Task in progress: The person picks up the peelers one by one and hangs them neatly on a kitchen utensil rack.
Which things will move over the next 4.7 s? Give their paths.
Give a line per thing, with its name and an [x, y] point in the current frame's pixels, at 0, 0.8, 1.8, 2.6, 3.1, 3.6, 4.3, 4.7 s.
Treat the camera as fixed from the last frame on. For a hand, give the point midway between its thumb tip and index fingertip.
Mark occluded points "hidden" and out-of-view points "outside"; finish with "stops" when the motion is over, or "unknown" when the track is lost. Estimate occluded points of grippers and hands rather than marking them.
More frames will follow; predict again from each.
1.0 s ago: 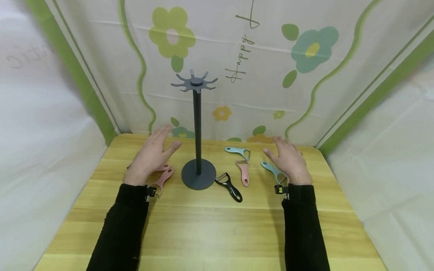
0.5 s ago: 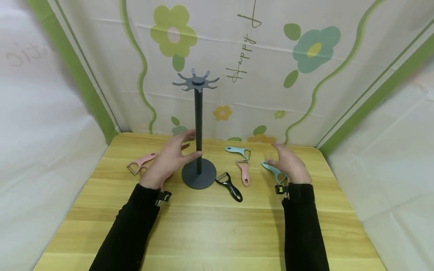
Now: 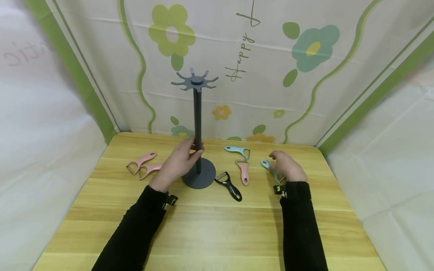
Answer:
light blue peeler: [273, 169] [272, 166] [264, 152] [253, 144] [241, 139] [230, 133] [224, 123] [223, 116]
right hand: [270, 162] [270, 166] [263, 151] [251, 142] [239, 138] [228, 131] [223, 119] [223, 112]

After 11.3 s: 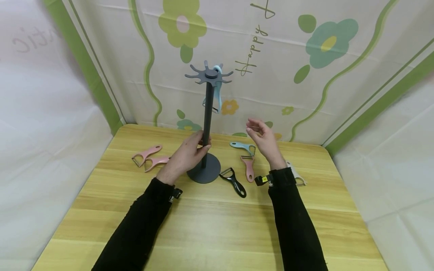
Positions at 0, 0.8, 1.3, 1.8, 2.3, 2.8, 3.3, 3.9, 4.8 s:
light blue peeler: [243, 146] [243, 146] [243, 146] [243, 146] [243, 145] [243, 139] [241, 131] [240, 123] [250, 109]
right hand: [248, 124] [246, 134] [246, 138] [244, 144] [244, 145] [243, 140] [240, 133] [240, 124] [250, 110]

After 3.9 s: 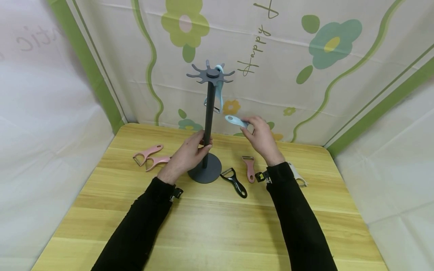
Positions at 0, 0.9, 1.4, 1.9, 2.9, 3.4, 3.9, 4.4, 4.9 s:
light blue peeler: [241, 123] [251, 110] [256, 104] [260, 97] [249, 89] [242, 89] [235, 91] [230, 93] [230, 94]
right hand: [242, 125] [252, 111] [258, 104] [261, 98] [250, 89] [243, 90] [234, 94] [226, 97] [227, 98]

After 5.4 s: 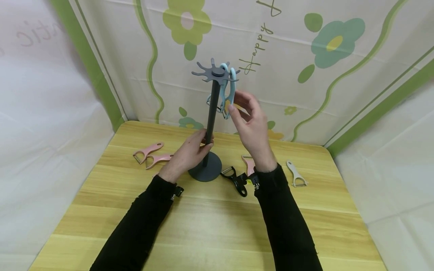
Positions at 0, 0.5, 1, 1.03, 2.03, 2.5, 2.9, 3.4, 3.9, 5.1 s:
right hand: [232, 99] [239, 108] [249, 119] [250, 119] [275, 126] [286, 132] [293, 139] [296, 149] [297, 159] [295, 170]

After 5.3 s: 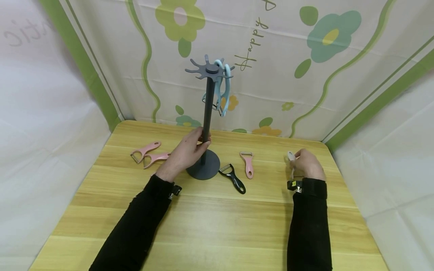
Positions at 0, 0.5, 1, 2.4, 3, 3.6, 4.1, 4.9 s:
white peeler: [294, 162] [296, 153] [294, 145] [265, 129] [254, 126] [247, 121] [243, 114] [242, 98]
right hand: [295, 161] [296, 152] [295, 142] [266, 124] [254, 122] [246, 116] [243, 108] [242, 91]

